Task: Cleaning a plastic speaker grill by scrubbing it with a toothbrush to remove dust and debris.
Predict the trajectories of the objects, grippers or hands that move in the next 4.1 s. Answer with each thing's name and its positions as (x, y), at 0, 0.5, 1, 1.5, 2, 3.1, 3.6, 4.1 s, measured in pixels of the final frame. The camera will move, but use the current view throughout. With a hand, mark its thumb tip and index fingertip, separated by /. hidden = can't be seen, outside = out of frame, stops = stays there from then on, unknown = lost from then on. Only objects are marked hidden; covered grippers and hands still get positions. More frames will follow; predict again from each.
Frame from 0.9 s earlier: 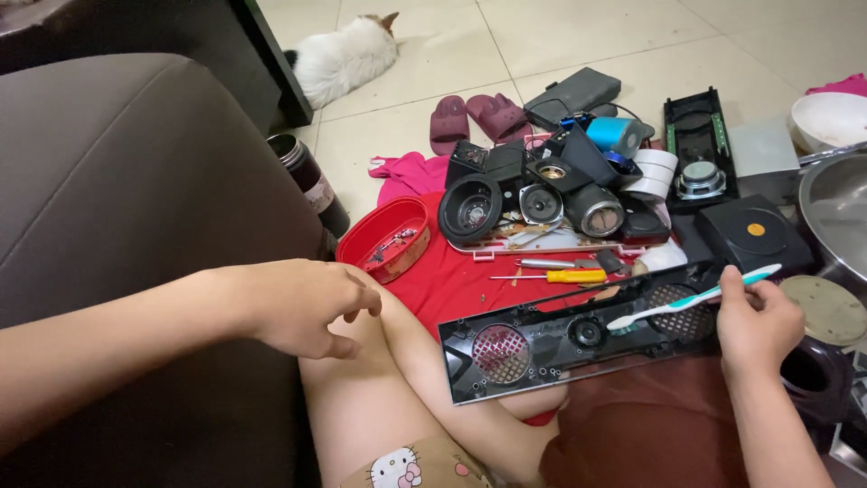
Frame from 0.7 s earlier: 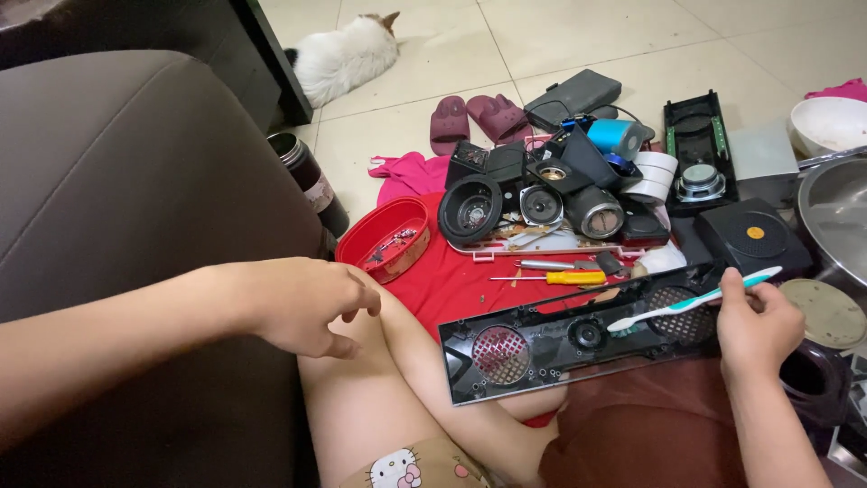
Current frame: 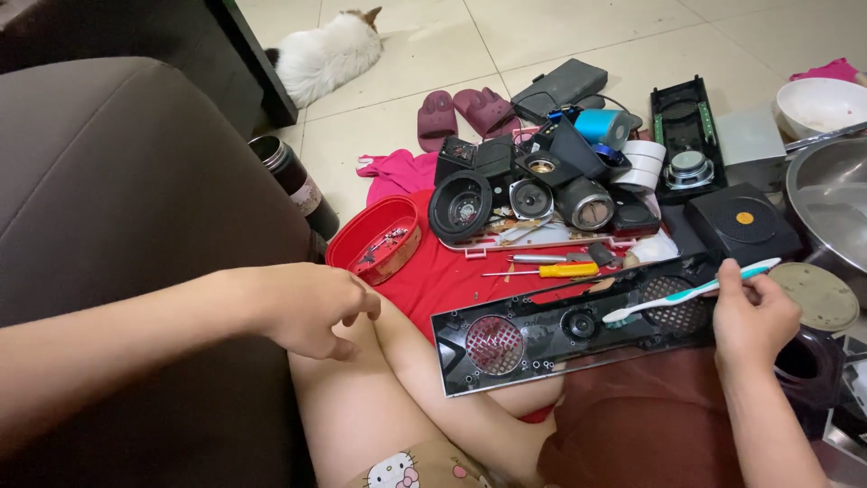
left hand: (345, 351)/(363, 324) (343, 360)/(358, 334) (342, 342)/(361, 313) (365, 339)/(380, 309) (356, 324)/(370, 297) (345, 317)/(360, 291) (457, 351)/(448, 323) (369, 322)/(368, 299)
right hand: (729, 268)/(729, 286) (742, 266)/(743, 279) (729, 273)/(735, 277) (725, 274)/(731, 281) (727, 275)/(731, 282) (734, 275)/(736, 284) (745, 276)/(746, 284) (741, 279)/(741, 287)

